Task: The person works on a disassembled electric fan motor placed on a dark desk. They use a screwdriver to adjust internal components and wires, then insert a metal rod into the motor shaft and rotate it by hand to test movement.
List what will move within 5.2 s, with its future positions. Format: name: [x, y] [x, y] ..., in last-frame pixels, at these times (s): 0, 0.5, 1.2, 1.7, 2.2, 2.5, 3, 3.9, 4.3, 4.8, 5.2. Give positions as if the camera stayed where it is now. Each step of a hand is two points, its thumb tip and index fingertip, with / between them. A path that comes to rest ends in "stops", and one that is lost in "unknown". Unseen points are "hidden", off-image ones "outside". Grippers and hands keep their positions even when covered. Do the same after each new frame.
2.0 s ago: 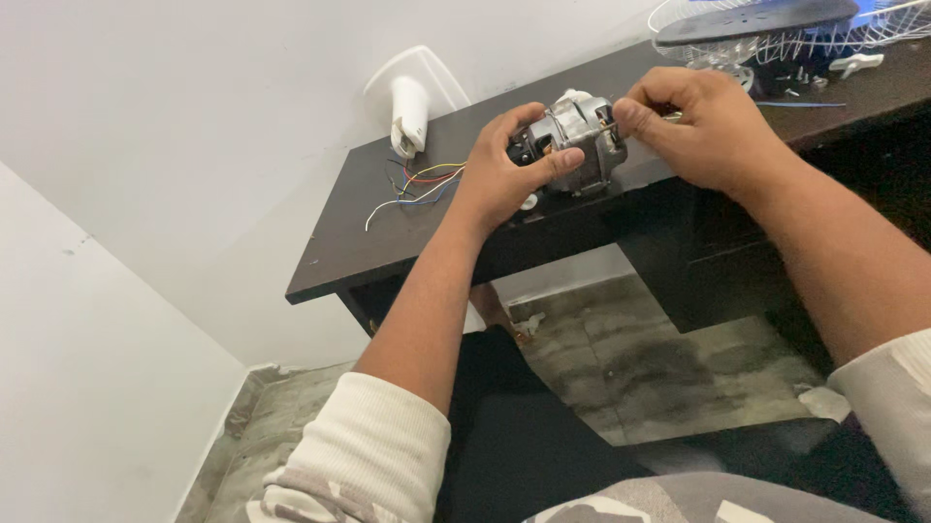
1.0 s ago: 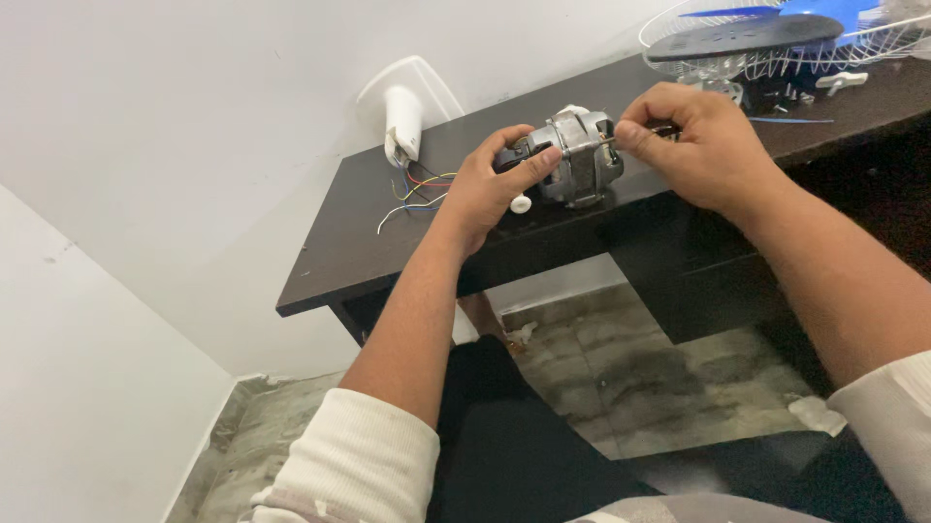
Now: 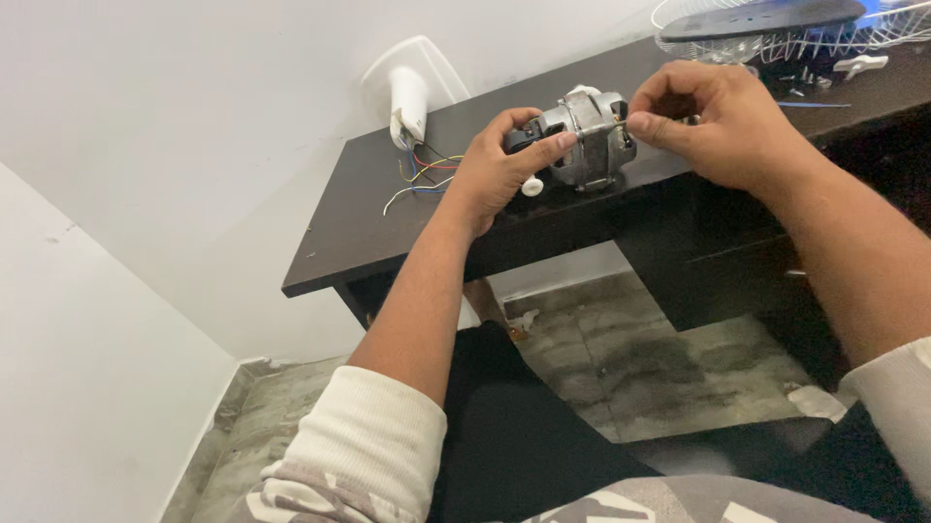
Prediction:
right hand: [629, 125]/[637, 120] [627, 114]/[633, 118] [630, 119]/[636, 120] [628, 124]/[634, 120] [631, 119]/[637, 109] [629, 85]/[629, 122] [627, 115]/[640, 120] [631, 121]/[642, 119] [623, 114]/[634, 118] [620, 126]/[628, 126] [621, 122]/[630, 128]

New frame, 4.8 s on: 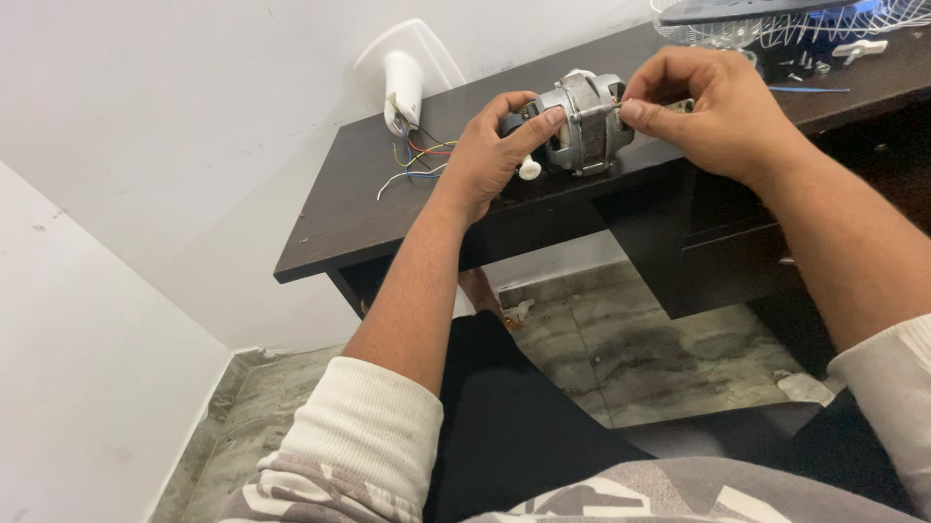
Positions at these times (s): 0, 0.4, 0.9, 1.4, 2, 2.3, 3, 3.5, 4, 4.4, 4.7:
right hand: [625, 109]/[633, 110] [626, 106]/[635, 112] [635, 88]/[637, 113] [627, 108]/[635, 106] [624, 91]/[631, 100] [629, 99]/[638, 110] [629, 88]/[638, 112] [628, 112]/[628, 105] [627, 112]/[632, 105] [626, 110]/[634, 104] [634, 103]/[639, 102]

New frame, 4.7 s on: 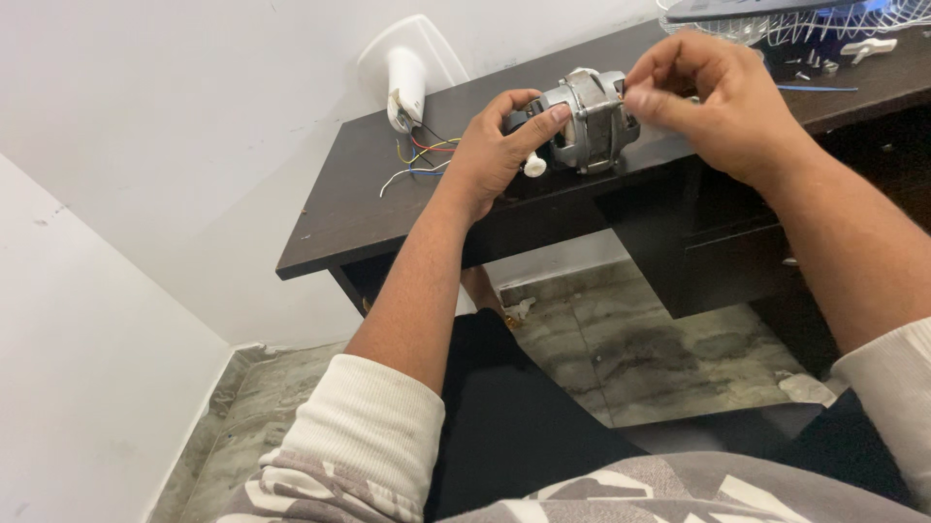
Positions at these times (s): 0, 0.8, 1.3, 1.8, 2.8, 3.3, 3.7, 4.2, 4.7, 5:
right hand: [638, 100]/[644, 99] [629, 103]/[635, 98] [625, 101]/[632, 86] [630, 116]/[638, 104] [632, 81]/[641, 102] [631, 105]/[636, 100] [629, 107]/[638, 99] [634, 88]/[644, 108] [626, 108]/[635, 97] [624, 94]/[635, 98]

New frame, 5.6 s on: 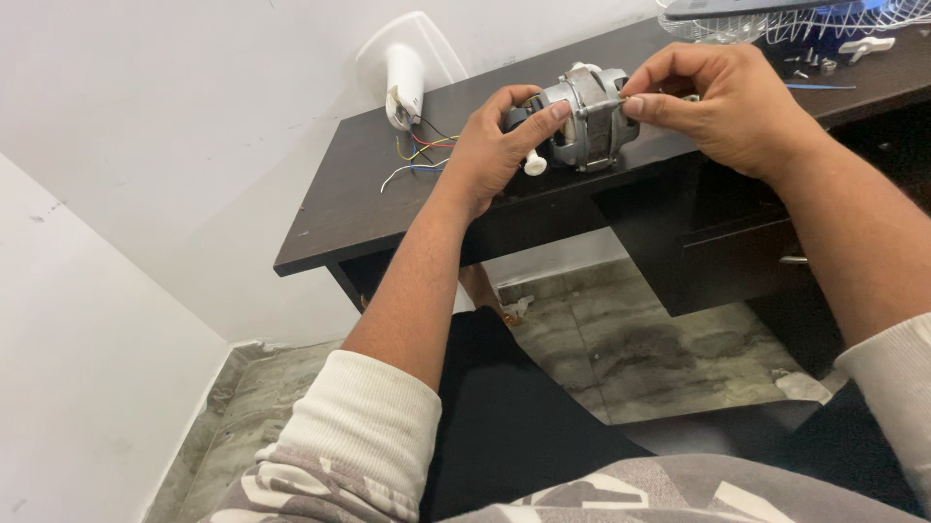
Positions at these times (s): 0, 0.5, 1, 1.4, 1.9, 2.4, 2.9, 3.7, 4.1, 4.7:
left hand: [562, 112]/[546, 103] [562, 110]/[549, 104] [561, 108]/[548, 103] [561, 108]/[548, 105] [561, 111]/[548, 106] [560, 111]/[545, 103] [537, 97]/[515, 78] [568, 126]/[545, 82] [566, 127]/[545, 83] [581, 131]/[544, 80]
right hand: [632, 106]/[634, 104] [630, 106]/[634, 103] [627, 102]/[633, 98] [627, 104]/[638, 99] [625, 95]/[637, 98] outside/[781, 23] [637, 94]/[634, 77] [617, 75]/[634, 49] [619, 79]/[640, 19] [629, 73]/[641, 43]

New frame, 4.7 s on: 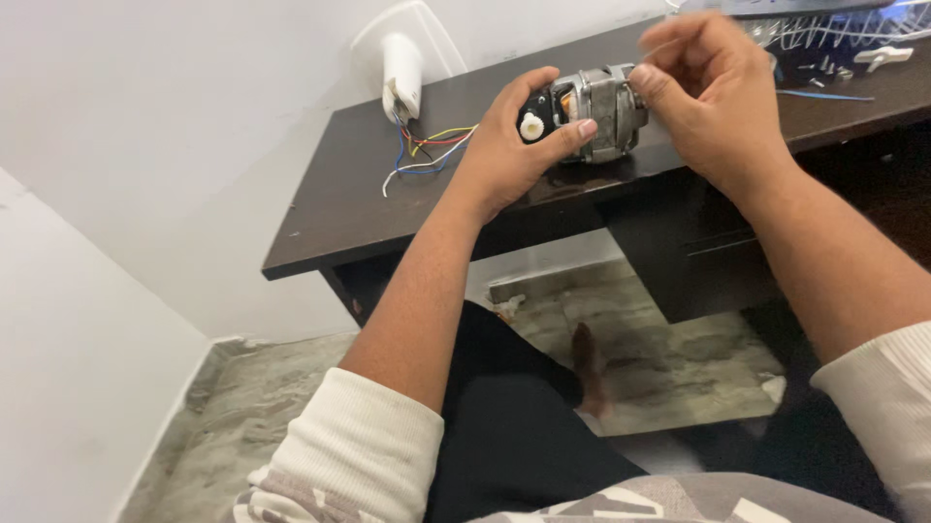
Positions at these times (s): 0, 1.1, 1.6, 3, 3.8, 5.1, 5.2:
silver fan motor with wires: [594, 115] [569, 122] [570, 136] [567, 128] [574, 119] stops
thin blue tool: [826, 96] [826, 96] [786, 105] [601, 115] [629, 101] [628, 125] [629, 118]
left hand: [586, 132]/[547, 77] [545, 57]/[542, 83] [593, 43]/[549, 75] [566, 59]/[558, 101] [565, 54]/[551, 114] [562, 52]/[555, 105] [559, 52]/[555, 104]
right hand: [637, 75]/[651, 44] [607, 87]/[612, 92] [811, 113]/[811, 100] [627, 99]/[630, 88] [648, 97]/[639, 88] [652, 125]/[628, 119] [648, 122]/[619, 115]

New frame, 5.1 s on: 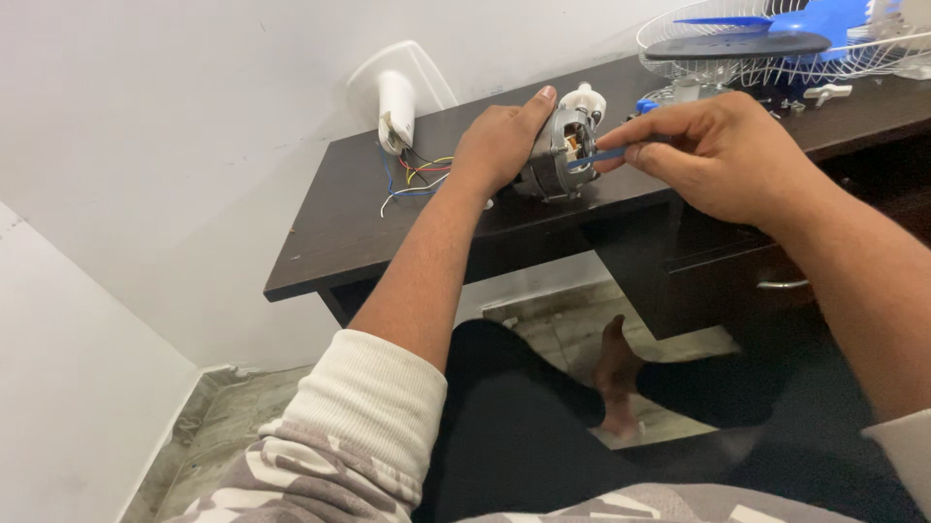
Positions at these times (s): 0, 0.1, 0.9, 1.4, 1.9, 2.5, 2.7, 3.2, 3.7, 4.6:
thin blue tool: [611, 153] [612, 146] [612, 162] [618, 115] [614, 131] [603, 143] [605, 137] [596, 150] [586, 146] [589, 154]
left hand: [549, 88]/[543, 135] [547, 87]/[543, 135] [548, 83]/[543, 129] [543, 84]/[541, 123] [544, 80]/[543, 120] [543, 82]/[539, 127] [542, 81]/[543, 119] [541, 83]/[543, 124] [539, 84]/[540, 122] [536, 86]/[535, 101]
right hand: [633, 154]/[611, 148] [629, 151]/[602, 145] [628, 164]/[603, 155] [635, 109]/[614, 106] [629, 129]/[619, 130] [628, 137]/[619, 137] [631, 136]/[619, 134] [626, 135]/[603, 146] [600, 140]/[608, 142] [612, 140]/[594, 148]

